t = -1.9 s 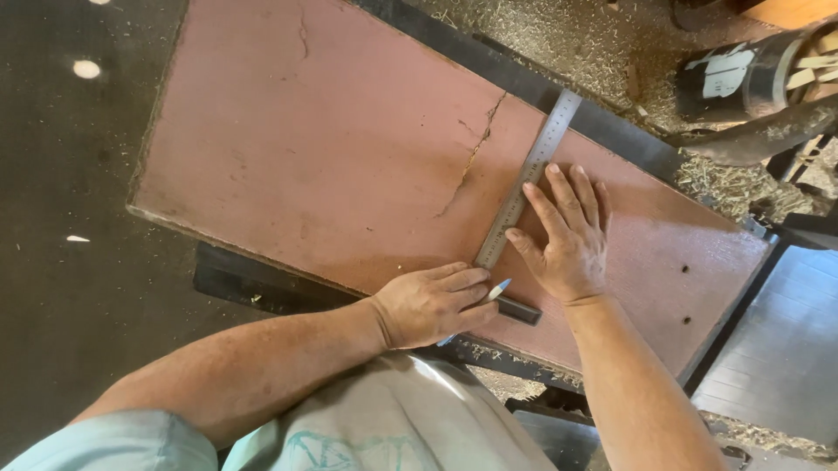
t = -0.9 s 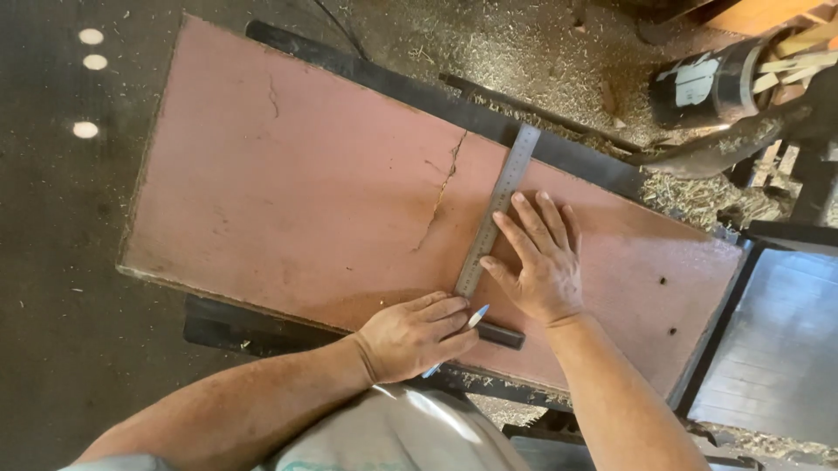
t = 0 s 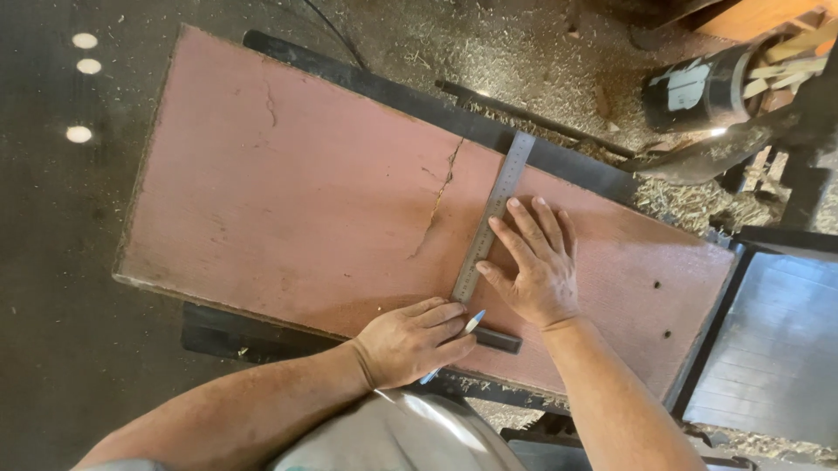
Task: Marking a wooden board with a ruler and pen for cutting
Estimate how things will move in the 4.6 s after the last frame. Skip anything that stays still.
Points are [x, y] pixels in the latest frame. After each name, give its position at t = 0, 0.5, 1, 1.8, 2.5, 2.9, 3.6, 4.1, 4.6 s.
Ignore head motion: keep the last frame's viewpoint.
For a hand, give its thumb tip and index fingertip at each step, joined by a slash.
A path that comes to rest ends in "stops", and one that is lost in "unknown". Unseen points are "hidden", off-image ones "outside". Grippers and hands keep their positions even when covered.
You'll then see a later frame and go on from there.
blue and white pen: [458, 340] [458, 340] [456, 340] [460, 344] [406, 295] [417, 327] [501, 344] stops
left hand: [462, 340]/[469, 341] [465, 347]/[473, 340] [462, 343]/[472, 339] [466, 349]/[476, 345] [422, 303]/[433, 284] [416, 334]/[433, 320] [495, 364]/[500, 357] [490, 367]/[503, 359] [493, 360]/[502, 356]

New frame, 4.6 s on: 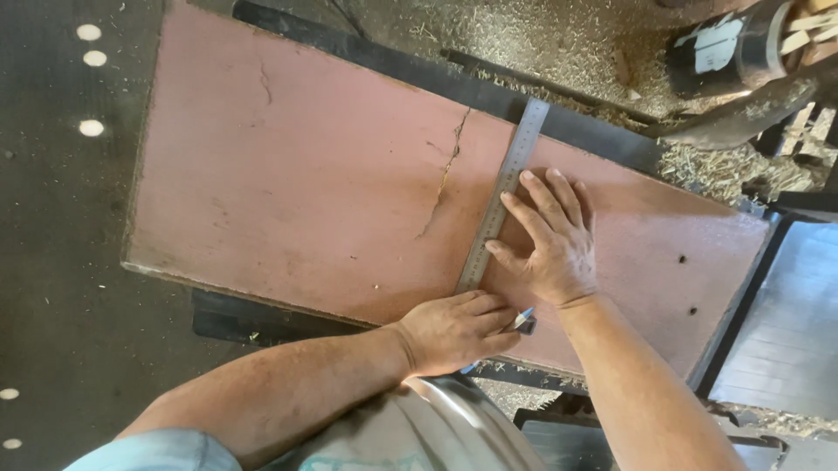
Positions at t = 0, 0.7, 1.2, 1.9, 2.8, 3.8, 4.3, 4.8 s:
blue and white pen: [512, 326] [513, 325] [515, 325] [514, 325] [514, 324] [514, 321] [482, 164] [530, 123]
left hand: [507, 340]/[515, 336] [499, 336]/[513, 335] [502, 335]/[514, 336] [498, 335]/[513, 336] [505, 338]/[512, 335] [497, 337]/[520, 334] [505, 185]/[500, 185] [539, 146]/[512, 153]

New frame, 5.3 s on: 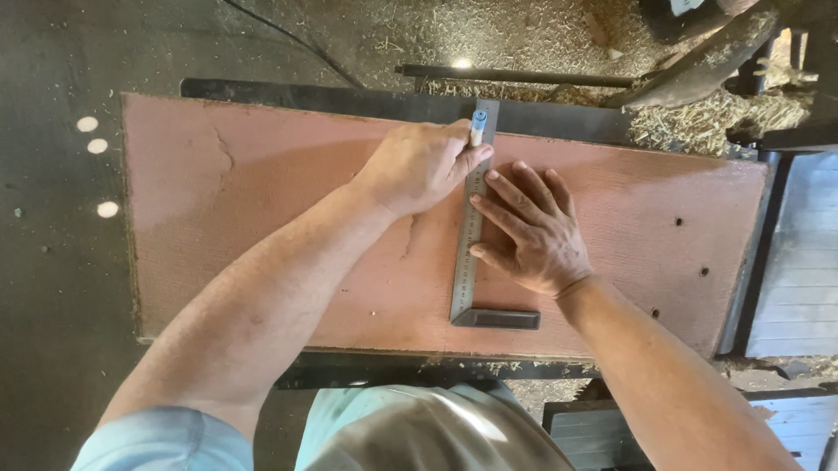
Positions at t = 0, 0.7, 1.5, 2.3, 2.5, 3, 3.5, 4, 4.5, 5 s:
blue and white pen: [477, 128] [474, 127] [478, 127] [475, 109] [474, 111] [469, 108] [467, 110] [471, 117] [477, 126] [459, 121]
left hand: [483, 148]/[468, 160] [483, 149]/[466, 151] [479, 151]/[466, 153] [479, 121]/[473, 136] [480, 130]/[470, 141] [482, 124]/[468, 138] [482, 123]/[471, 127] [480, 131]/[470, 142] [488, 154]/[470, 152] [478, 126]/[474, 115]

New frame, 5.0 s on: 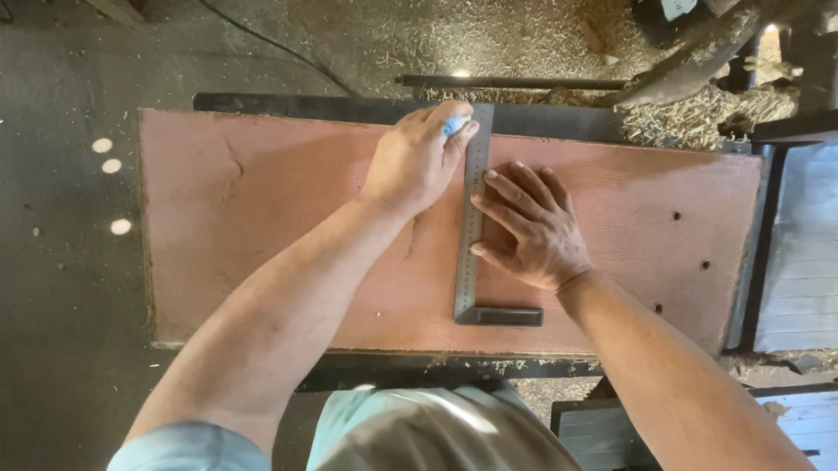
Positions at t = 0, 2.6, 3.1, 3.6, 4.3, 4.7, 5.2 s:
metal try square ruler: [471, 220] [469, 230] [467, 226] [498, 237] [432, 335] [460, 356] [485, 374]
blue and white pen: [454, 126] hidden hidden hidden [342, 402] [425, 423] [452, 455]
right hand: [471, 246]/[472, 198] [467, 347]/[485, 310] [484, 330]/[486, 305] [488, 348]/[496, 322] outside/[441, 452] outside outside

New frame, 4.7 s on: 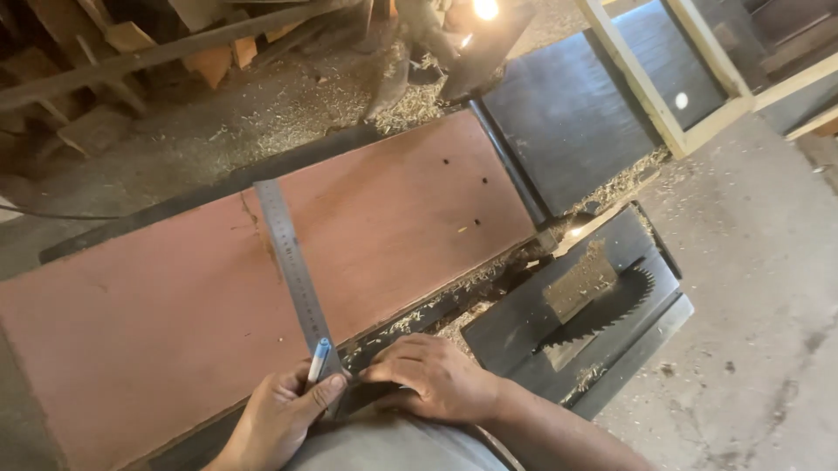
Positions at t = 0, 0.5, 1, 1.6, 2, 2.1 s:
metal try square ruler: [299, 288] [327, 294] [300, 332] [132, 433] [152, 405] [172, 392]
blue and white pen: [318, 361] [352, 372] [332, 410] outside outside [200, 469]
left hand: [341, 377]/[339, 396] [377, 381]/[390, 389] [355, 413]/[365, 432] outside outside outside
right hand: [372, 406]/[364, 375] [455, 379]/[435, 349] [437, 388]/[421, 373] outside outside/[281, 464] [315, 452]/[314, 425]

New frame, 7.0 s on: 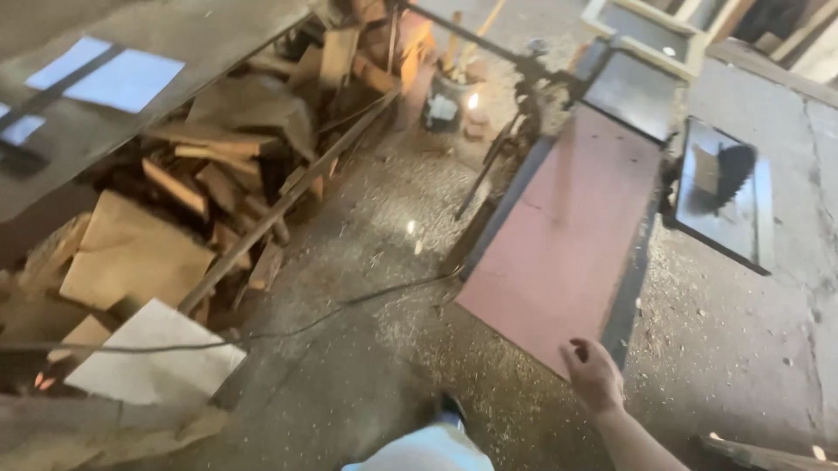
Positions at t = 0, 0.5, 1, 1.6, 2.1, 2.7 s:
pink wooden board: [563, 235] [589, 231] [592, 238] [542, 296] [504, 327] [551, 261]
blue and white pen: hidden [463, 381] [515, 353] [431, 397] [337, 404] [380, 267]
right hand: [562, 347]/[570, 345] [579, 389]/[573, 363] [635, 430]/[620, 403] outside/[597, 452] [645, 381]/[638, 361] [646, 327]/[640, 316]

